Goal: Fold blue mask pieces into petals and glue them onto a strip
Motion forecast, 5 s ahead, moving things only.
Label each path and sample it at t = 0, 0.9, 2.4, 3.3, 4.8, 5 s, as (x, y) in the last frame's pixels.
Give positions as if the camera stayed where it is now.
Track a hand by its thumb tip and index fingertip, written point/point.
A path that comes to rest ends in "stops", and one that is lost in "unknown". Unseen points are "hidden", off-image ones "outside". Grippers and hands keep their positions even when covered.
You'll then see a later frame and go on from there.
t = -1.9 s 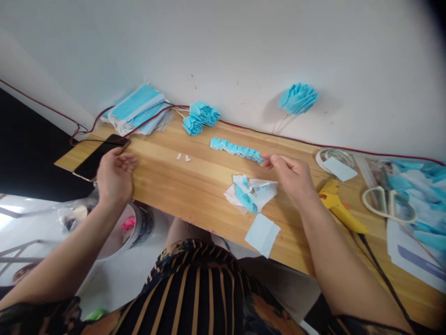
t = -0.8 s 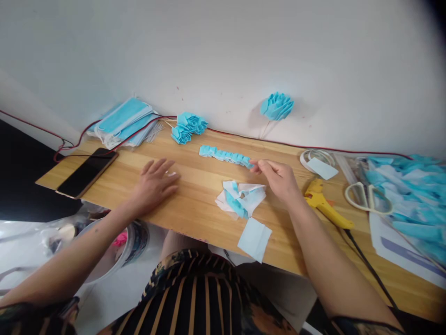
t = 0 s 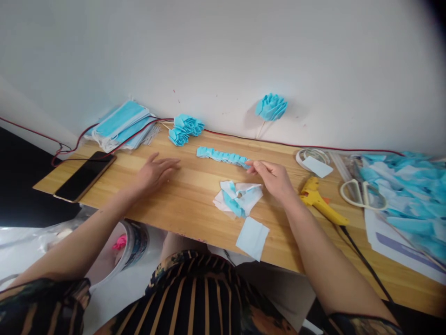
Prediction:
left hand: (171, 167)/(178, 164) (127, 206)/(124, 187) (119, 193)/(125, 187) (143, 180)/(140, 182) (152, 165)/(158, 159) (169, 169)/(174, 151)
right hand: (253, 161)/(249, 173) (251, 163)/(246, 173) (252, 163)/(247, 175) (260, 157)/(253, 171) (265, 158)/(258, 153) (261, 159)/(258, 152)

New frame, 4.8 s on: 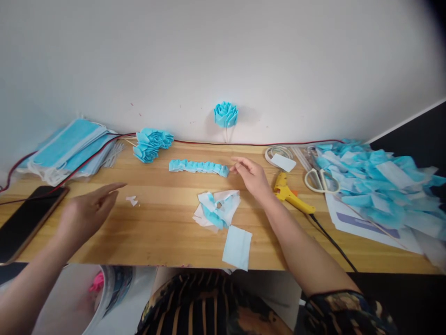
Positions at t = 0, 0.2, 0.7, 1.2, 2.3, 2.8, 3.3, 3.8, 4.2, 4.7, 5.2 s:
left hand: (115, 193)/(123, 183) (137, 194)/(140, 173) (179, 172)/(181, 156) (175, 172)/(179, 155) (204, 182)/(211, 181) (203, 180)/(209, 179) (203, 183)/(210, 184) (204, 185)/(210, 186) (204, 184)/(210, 187) (205, 185)/(209, 187) (208, 186)/(203, 195)
right hand: (237, 164)/(230, 159) (234, 164)/(230, 157) (219, 175)/(220, 153) (215, 177)/(208, 154) (244, 165)/(235, 158) (223, 180)/(220, 156) (232, 164)/(223, 154) (227, 165)/(218, 161) (228, 162)/(218, 153) (228, 162)/(220, 149) (294, 200)/(280, 177)

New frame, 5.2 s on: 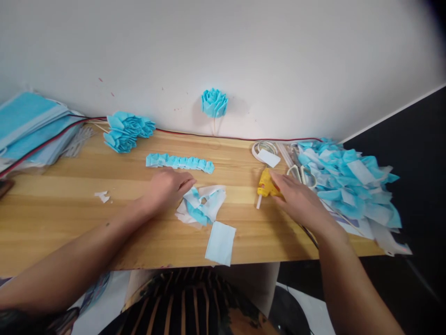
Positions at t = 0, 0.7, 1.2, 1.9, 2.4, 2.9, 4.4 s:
small blue and white mask piece: (196, 206) (196, 206) (196, 186) (206, 178) (224, 163) (223, 164) (207, 167)
left hand: (192, 180)/(187, 190) (195, 182)/(190, 188) (192, 175)/(188, 177) (210, 195)/(202, 153) (204, 193)/(209, 163) (204, 186)/(206, 174) (185, 161)/(195, 179)
right hand: (276, 195)/(265, 172) (218, 191)/(204, 182) (229, 193)/(220, 192) (210, 174)/(206, 147) (226, 161)/(225, 143) (225, 164)/(222, 147) (223, 175)/(215, 176)

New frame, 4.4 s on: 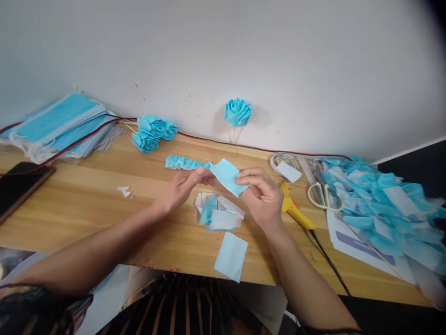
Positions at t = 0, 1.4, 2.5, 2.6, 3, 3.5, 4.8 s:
small blue and white mask piece: (229, 176) (239, 172) (235, 174) (234, 174) (224, 180) (206, 177) (208, 188)
white-handled scissors: (323, 192) (323, 192) (323, 192) (323, 192) (323, 192) (323, 192) (338, 186)
left hand: (207, 167)/(213, 186) (209, 175)/(202, 180) (207, 170)/(206, 194) (210, 174)/(210, 195) (219, 185)/(217, 171) (197, 161)/(199, 170) (215, 177)/(210, 178)
right hand: (241, 185)/(234, 186) (248, 170)/(246, 170) (243, 172)/(241, 172) (242, 173)/(239, 173) (233, 178)/(231, 178) (345, 183)/(338, 171) (339, 188)/(336, 177)

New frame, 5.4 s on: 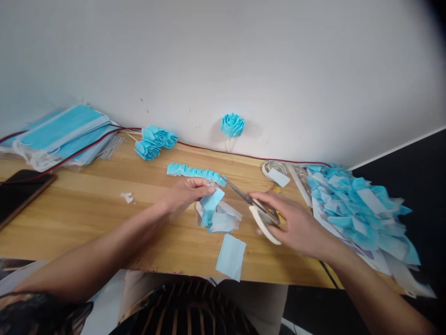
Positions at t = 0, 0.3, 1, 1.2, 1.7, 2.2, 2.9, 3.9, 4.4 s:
small blue and white mask piece: (213, 198) (212, 199) (212, 204) (212, 204) (212, 206) (212, 211) (210, 205) (212, 210) (195, 191)
white-handled scissors: (254, 207) (273, 195) (240, 207) (239, 208) (241, 210) (244, 213) (252, 207) (243, 209) (266, 200)
left hand: (219, 188)/(214, 193) (219, 188)/(214, 198) (217, 196)/(218, 193) (218, 198)/(216, 195) (219, 199)/(217, 198) (219, 206)/(216, 201) (220, 198)/(213, 200) (221, 204)/(217, 203) (206, 180)/(206, 179)
right hand: (262, 220)/(247, 196) (264, 211)/(256, 187) (236, 221)/(230, 192) (236, 221)/(228, 194) (238, 219)/(229, 202) (237, 229)/(232, 203) (244, 218)/(240, 195) (236, 219)/(230, 201) (267, 204)/(258, 189)

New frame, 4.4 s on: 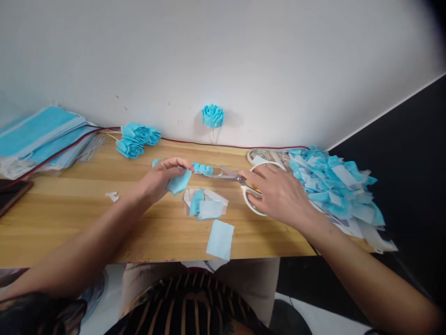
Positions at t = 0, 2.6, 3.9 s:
small blue and white mask piece: (179, 181) hidden (152, 184)
white-handled scissors: (245, 181) (294, 187) (289, 189)
left hand: (189, 170)/(189, 169) (117, 172)/(100, 193) (177, 186)/(168, 189)
right hand: (249, 187)/(240, 174) (295, 186)/(300, 182) (178, 166)/(184, 183)

